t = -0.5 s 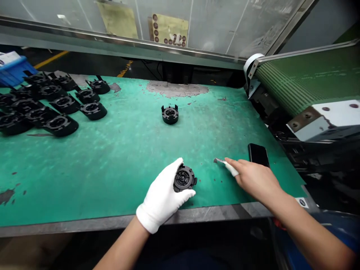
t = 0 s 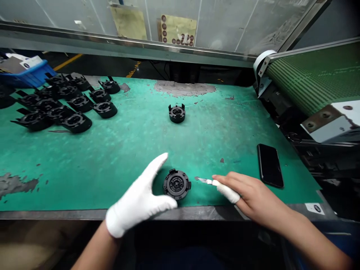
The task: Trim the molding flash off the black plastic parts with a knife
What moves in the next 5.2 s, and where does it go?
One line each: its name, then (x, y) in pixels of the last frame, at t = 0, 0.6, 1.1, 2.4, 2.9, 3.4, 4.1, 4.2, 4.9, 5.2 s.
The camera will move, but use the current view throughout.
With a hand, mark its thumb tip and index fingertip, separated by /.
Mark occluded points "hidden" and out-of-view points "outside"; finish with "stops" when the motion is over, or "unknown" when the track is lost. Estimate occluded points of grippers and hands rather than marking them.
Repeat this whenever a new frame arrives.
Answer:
round black plastic part: (177, 184) (178, 184) (164, 178) (175, 181) stops
slim utility knife: (217, 184) (227, 161) (204, 178) (199, 183) (202, 183) (207, 183) stops
left hand: (175, 195)/(165, 156) (184, 195)/(176, 165) (171, 193)/(155, 155) (182, 191)/(176, 161) (185, 189)/(175, 163) stops
right hand: (230, 190)/(212, 179) (236, 174)/(222, 163) (214, 184)/(200, 176) (210, 189)/(195, 178) (214, 192)/(198, 179) (212, 191)/(199, 182) (208, 190)/(196, 181) (207, 191)/(196, 181) (209, 192)/(197, 181) (210, 192)/(198, 179)

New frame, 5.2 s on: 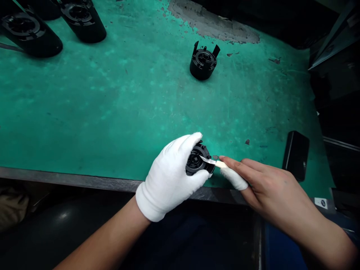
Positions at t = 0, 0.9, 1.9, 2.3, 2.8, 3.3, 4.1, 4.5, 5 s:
round black plastic part: (197, 160) (199, 161) (199, 170) stops
slim utility knife: (222, 165) (221, 167) (236, 166) (216, 174) (217, 167) (219, 174) (218, 166) (218, 181) (213, 181)
left hand: (205, 168)/(200, 136) (204, 168)/(201, 136) (196, 187)/(213, 143) (213, 193)/(195, 140) (214, 188)/(195, 141) (214, 189)/(196, 142) (216, 188)/(195, 143) (217, 190)/(195, 143) (223, 194)/(195, 144)
right hand: (237, 177)/(221, 159) (237, 180)/(221, 159) (250, 180)/(232, 164) (232, 184)/(214, 169) (232, 178)/(216, 162) (239, 186)/(218, 168) (237, 178)/(219, 163) (228, 195)/(220, 197) (226, 198)/(218, 198)

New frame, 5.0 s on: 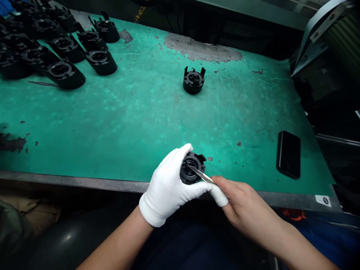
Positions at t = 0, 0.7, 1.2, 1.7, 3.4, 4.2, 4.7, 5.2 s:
round black plastic part: (191, 168) (192, 169) (191, 168) (190, 168) (191, 164) (190, 165) (191, 166) (189, 161)
slim utility knife: (208, 179) (210, 175) (209, 185) (210, 166) (212, 148) (216, 171) (202, 182) (206, 146)
left hand: (213, 187)/(188, 147) (208, 185)/(189, 147) (210, 187)/(189, 147) (199, 180)/(187, 148) unknown
right hand: (219, 194)/(212, 195) (227, 190)/(216, 188) (229, 196)/(217, 199) (226, 173)/(209, 165) (216, 160)/(204, 151) (229, 185)/(213, 173) (219, 195)/(207, 196) (211, 159)/(202, 152)

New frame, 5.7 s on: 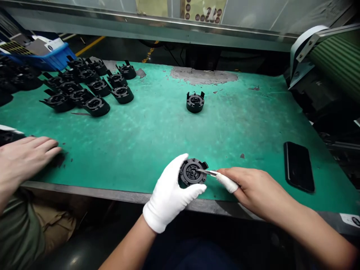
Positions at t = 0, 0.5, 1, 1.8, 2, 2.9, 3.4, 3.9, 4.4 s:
slim utility knife: (215, 174) (213, 187) (211, 190) (213, 179) (213, 173) (220, 186) (222, 185) (214, 179) (225, 186)
left hand: (202, 186)/(185, 156) (207, 191)/(188, 158) (208, 189)/(190, 159) (207, 187)/(195, 164) (208, 186)/(194, 164) (214, 186)/(196, 169) (201, 192)/(193, 157) (198, 193)/(196, 156) (210, 194)/(192, 161)
right hand: (228, 181)/(214, 175) (229, 199)/(213, 189) (224, 203)/(211, 193) (229, 187)/(214, 174) (226, 180)/(214, 170) (237, 200)/(224, 187) (236, 192)/(222, 184) (230, 184)/(214, 174) (242, 198)/(224, 186)

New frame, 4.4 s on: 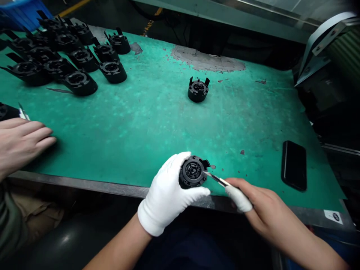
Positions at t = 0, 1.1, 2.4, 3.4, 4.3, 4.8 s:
slim utility knife: (223, 183) (209, 186) (208, 189) (209, 173) (207, 169) (205, 169)
left hand: (208, 191)/(190, 155) (209, 192)/(189, 156) (207, 191)/(188, 156) (197, 182)/(183, 150) (200, 176)/(185, 155) (199, 175)/(187, 156)
right hand: (240, 196)/(223, 183) (225, 201)/(207, 186) (227, 203)/(205, 188) (227, 183)/(209, 171) (223, 180)/(211, 167) (219, 180)/(208, 168)

